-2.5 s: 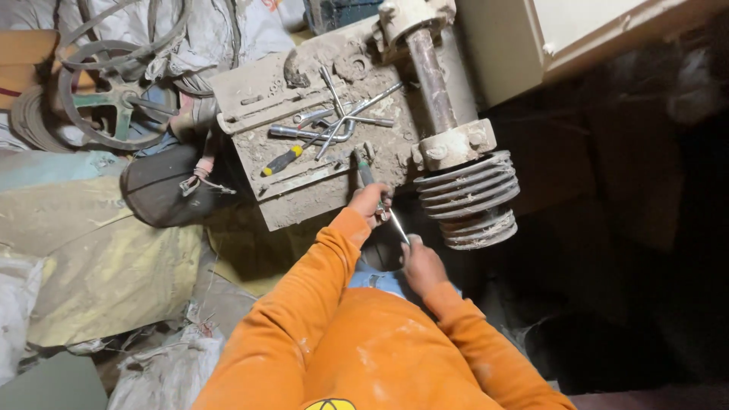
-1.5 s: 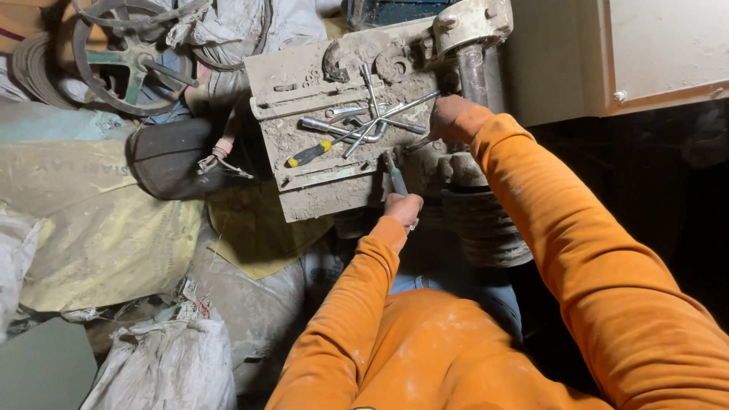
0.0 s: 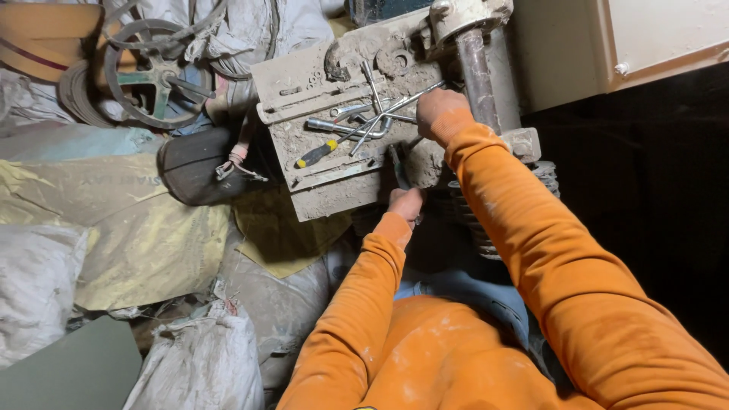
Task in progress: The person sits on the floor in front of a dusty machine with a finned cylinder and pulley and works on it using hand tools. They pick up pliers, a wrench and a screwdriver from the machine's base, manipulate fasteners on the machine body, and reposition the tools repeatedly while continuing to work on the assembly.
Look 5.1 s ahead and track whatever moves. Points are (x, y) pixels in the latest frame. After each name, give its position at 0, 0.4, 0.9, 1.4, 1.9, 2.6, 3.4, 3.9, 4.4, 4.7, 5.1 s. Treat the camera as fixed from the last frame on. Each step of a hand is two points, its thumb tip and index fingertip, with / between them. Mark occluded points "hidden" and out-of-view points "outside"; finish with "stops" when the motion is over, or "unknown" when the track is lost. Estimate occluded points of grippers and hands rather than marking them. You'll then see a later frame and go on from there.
green-handled pliers: (402, 178) (403, 179) (409, 178) (425, 175) (433, 152) (418, 166) (415, 175) stops
steel wrench: (421, 137) (433, 167) (433, 177) (428, 191) (434, 167) (445, 162) (462, 216) (459, 145) (447, 143) stops
left hand: (421, 191)/(418, 203) (416, 186)/(415, 190) (425, 188)/(421, 191) (441, 181)/(435, 187) (448, 161)/(445, 169) (433, 179)/(429, 183) (438, 192)/(432, 197) (436, 194)/(435, 201) (437, 198)/(435, 202) (438, 195)/(436, 201) (434, 192)/(435, 200)
right hand: (431, 122)/(433, 117) (436, 167)/(436, 171) (439, 198)/(439, 202) (428, 204)/(431, 206) (446, 184)/(450, 183) (437, 180)/(435, 186) (478, 238)/(479, 235) (465, 138)/(468, 140) (457, 137)/(464, 136) (459, 138)/(463, 137) (455, 147)/(458, 145)

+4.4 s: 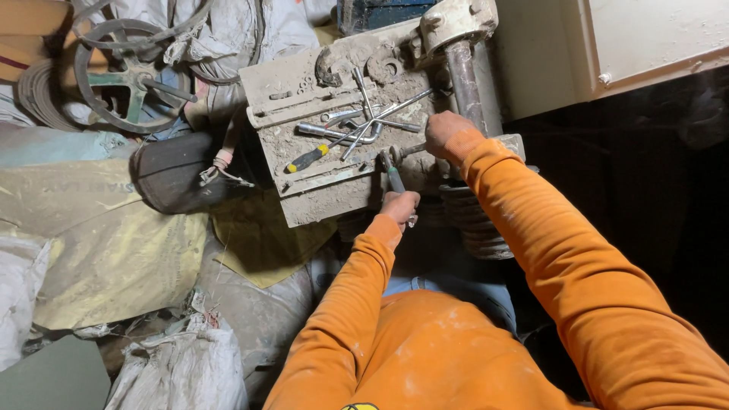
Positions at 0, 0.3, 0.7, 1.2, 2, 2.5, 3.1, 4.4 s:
green-handled pliers: (396, 182) (396, 182) (395, 182) (394, 180) (395, 178) (400, 166) (401, 150) (403, 178)
steel wrench: (424, 146) (422, 146) (424, 151) (424, 151) (425, 167) (417, 166) (408, 178) (433, 146)
left hand: (415, 199)/(412, 203) (415, 197)/(413, 203) (411, 194)/(412, 202) (413, 193)/(413, 200) (408, 183)/(401, 189) (421, 187)/(421, 189) (414, 156)/(407, 162) (424, 192)/(423, 202)
right hand: (434, 141)/(439, 139) (435, 141)/(438, 140) (432, 149)/(434, 148) (433, 150)/(433, 148) (430, 169)/(429, 176) (418, 193)/(427, 190) (407, 195)/(408, 198) (438, 146)/(448, 149)

